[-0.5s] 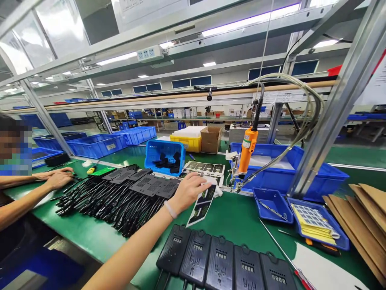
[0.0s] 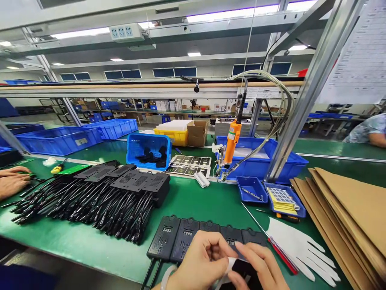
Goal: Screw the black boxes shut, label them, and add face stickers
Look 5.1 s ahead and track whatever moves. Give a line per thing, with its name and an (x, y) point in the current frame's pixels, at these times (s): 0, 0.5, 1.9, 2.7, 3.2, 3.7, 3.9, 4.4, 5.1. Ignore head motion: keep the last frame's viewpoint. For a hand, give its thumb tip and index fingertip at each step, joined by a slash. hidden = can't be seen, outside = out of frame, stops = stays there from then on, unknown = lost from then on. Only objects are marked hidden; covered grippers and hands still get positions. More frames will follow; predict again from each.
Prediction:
short white sticker backing sheet: (236, 275) (207, 267) outside outside outside outside stops
black and green face sticker: (244, 275) hidden (261, 253) (261, 253) (261, 253) (261, 255) stops
left hand: (239, 262)/(235, 262) (213, 230)/(217, 227) outside/(249, 273) outside/(249, 272) outside/(254, 276) outside/(254, 276) outside/(254, 277) outside/(254, 276) outside/(254, 279)

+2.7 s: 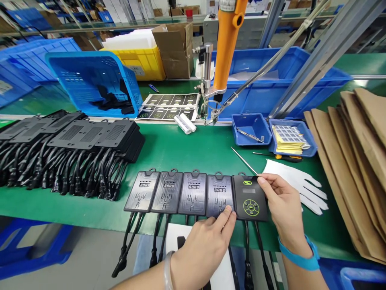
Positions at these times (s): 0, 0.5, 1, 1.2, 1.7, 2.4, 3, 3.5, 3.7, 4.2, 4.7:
short white sticker backing sheet: (196, 256) (196, 255) (193, 252) (193, 252) (193, 251) (195, 250) (215, 262) (201, 254) (203, 259) (209, 266) (168, 282)
black and green face sticker: hidden hidden hidden hidden hidden hidden (203, 278) hidden hidden hidden (227, 208)
left hand: (211, 233)/(234, 213) (213, 236)/(238, 216) (218, 237)/(238, 216) (218, 237)/(239, 217) (217, 236)/(238, 216) (218, 238)/(238, 217) (207, 216)/(220, 193) (189, 245)/(201, 208) (186, 255)/(199, 213) (186, 259)/(198, 218) (181, 231)/(202, 217)
right hand: (258, 178)/(258, 178) (257, 178)/(257, 177) (254, 180)/(255, 176) (254, 180)/(254, 177) (253, 181)/(253, 178) (254, 181)/(254, 175) (238, 215)/(237, 213) (186, 273)/(173, 262) (181, 276)/(168, 268) unknown

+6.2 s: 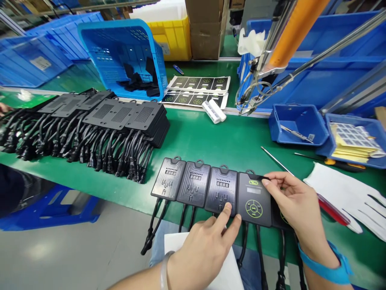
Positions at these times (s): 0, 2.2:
left hand: (216, 233)/(238, 217) (198, 89)/(197, 81)
right hand: (263, 181)/(264, 178) (307, 44)/outside

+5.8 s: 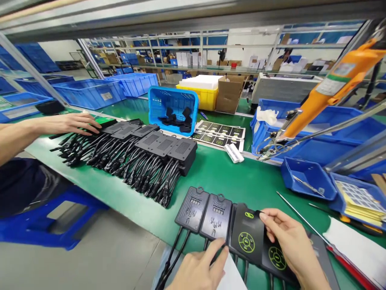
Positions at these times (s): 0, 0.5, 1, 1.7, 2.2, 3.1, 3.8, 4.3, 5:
long white sticker backing sheet: (230, 275) (232, 284) (231, 289) outside outside outside outside (268, 282) outside
black and green face sticker: hidden hidden hidden hidden hidden hidden outside (241, 249) (232, 204)
left hand: (215, 265)/(225, 249) (217, 264)/(226, 248) (214, 266)/(227, 249) (212, 266)/(229, 251) (213, 265)/(230, 250) (215, 263)/(229, 248) (232, 288)/(238, 278) (237, 284)/(223, 287) (160, 265)/(175, 272)
right hand: (259, 213)/(258, 215) (257, 213)/(258, 216) (256, 212)/(257, 215) (254, 213)/(256, 214) (252, 213)/(255, 215) (254, 214)/(258, 211) (287, 270)/(279, 247) outside (261, 212)/(262, 216)

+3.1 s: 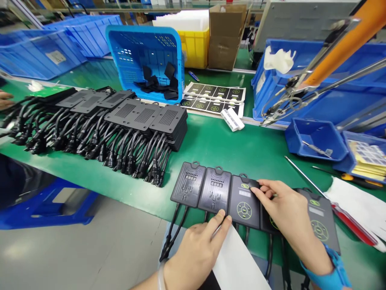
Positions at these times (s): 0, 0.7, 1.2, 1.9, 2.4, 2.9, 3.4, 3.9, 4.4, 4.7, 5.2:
long white sticker backing sheet: (236, 262) (232, 243) (247, 223) (175, 253) (203, 247) (205, 252) (207, 252) (210, 252) stops
black and green face sticker: hidden (254, 265) (246, 228) (234, 181) (229, 175) (219, 193) stops
left hand: (216, 234)/(229, 218) (235, 264)/(241, 253) (242, 263)/(225, 259) (156, 247)/(173, 251) (181, 225)/(194, 203) (188, 233)/(196, 216) (189, 226)/(198, 207) (189, 227)/(201, 209) stops
right hand: (256, 185)/(259, 179) (301, 247)/(296, 226) (246, 284)/(247, 289) (274, 188)/(273, 193) (241, 162)/(245, 164) (230, 173)/(235, 175) (227, 173)/(232, 175) (226, 173)/(231, 175) stops

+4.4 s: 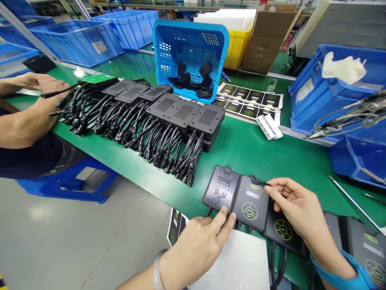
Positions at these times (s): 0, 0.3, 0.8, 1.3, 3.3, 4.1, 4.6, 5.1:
long white sticker backing sheet: (232, 262) (234, 259) (232, 259) (230, 259) (245, 125) stops
black and green face sticker: hidden hidden hidden hidden (337, 213) (221, 190) stops
left hand: (219, 233)/(234, 215) (218, 233)/(233, 216) (217, 231)/(233, 216) (221, 232)/(235, 216) (236, 133)/(235, 112) (200, 209)/(205, 207) stops
right hand: (264, 185)/(267, 185) (263, 185)/(265, 185) (263, 185)/(264, 186) (262, 191)/(265, 187) outside (234, 171)/(237, 174) (236, 172)/(238, 174) (232, 174)/(237, 174)

